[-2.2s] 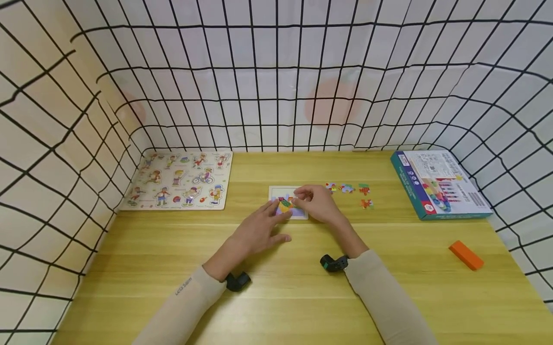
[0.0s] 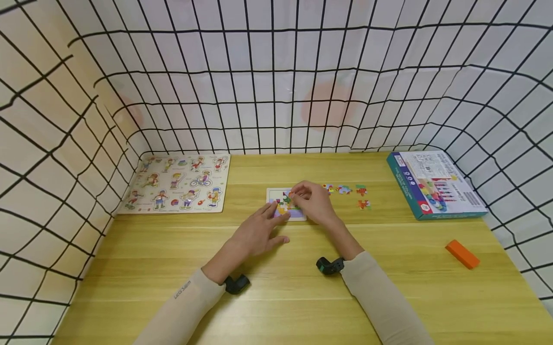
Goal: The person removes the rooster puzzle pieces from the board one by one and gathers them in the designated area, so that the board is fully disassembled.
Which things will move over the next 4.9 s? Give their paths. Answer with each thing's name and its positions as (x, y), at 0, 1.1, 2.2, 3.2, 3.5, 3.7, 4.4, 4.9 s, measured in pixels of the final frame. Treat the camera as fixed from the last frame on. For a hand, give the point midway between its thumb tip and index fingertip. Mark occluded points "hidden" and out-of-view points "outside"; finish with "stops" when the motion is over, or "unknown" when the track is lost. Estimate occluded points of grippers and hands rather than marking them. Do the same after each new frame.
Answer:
green and orange rooster body puzzle piece: (287, 200) (341, 196) (345, 202) stops
right hand: (295, 195) (347, 189) (352, 201) (340, 194) (321, 192) (308, 193) (288, 199) (285, 201)

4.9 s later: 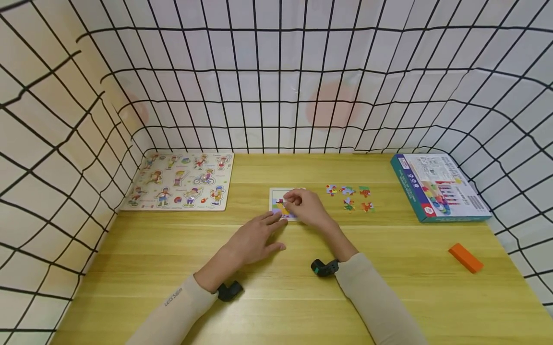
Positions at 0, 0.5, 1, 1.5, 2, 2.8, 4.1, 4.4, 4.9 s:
blue and dark red puzzle piece: (278, 202) (278, 202) (278, 201) (278, 201) (279, 200) (297, 197) (331, 201) stops
right hand: (288, 201) (286, 202) (287, 202) (287, 201) (288, 200) (304, 195) (339, 199) stops

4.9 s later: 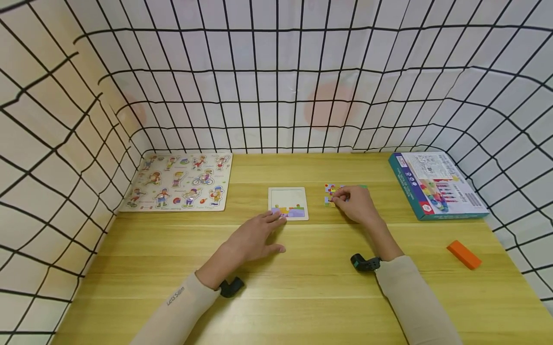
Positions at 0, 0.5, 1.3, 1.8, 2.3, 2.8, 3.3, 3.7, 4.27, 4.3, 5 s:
right hand: (337, 199) (340, 194) (314, 201) (307, 205) (305, 206) (304, 207) (302, 208) (303, 208) (302, 206) (302, 206) (308, 203)

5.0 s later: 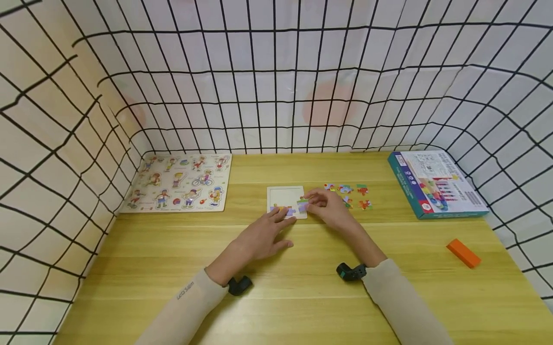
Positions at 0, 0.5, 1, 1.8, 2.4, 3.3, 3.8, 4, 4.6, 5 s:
purple corner puzzle piece with green tab: (303, 206) (334, 205) (366, 212) (371, 220) stops
right hand: (308, 202) (339, 201) (371, 207) (376, 217) (376, 215) (338, 195) (313, 196) (307, 198) (298, 202) (296, 205)

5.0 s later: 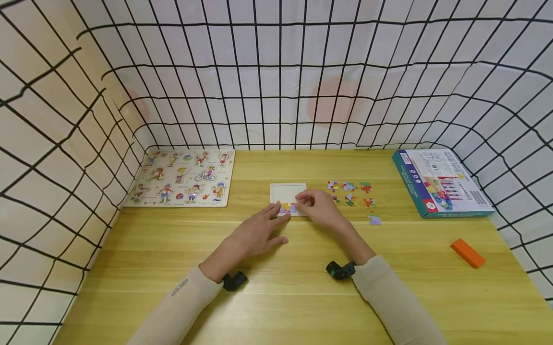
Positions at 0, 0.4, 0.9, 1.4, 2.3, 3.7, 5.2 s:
purple and orange edge puzzle piece: (289, 208) (288, 208) (289, 208) (289, 207) (291, 206) (345, 210) (351, 218)
right hand: (299, 202) (298, 204) (298, 206) (298, 205) (300, 204) (354, 205) (359, 216)

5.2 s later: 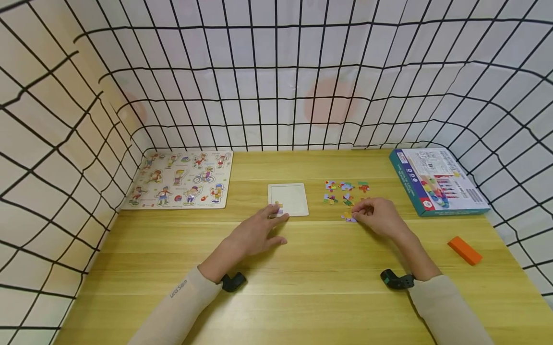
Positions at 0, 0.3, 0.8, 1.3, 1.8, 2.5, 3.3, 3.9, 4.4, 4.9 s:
right hand: (357, 215) (357, 212) (347, 205) (318, 198) (299, 200) (287, 202) (281, 205) (284, 203) (282, 202) (289, 200)

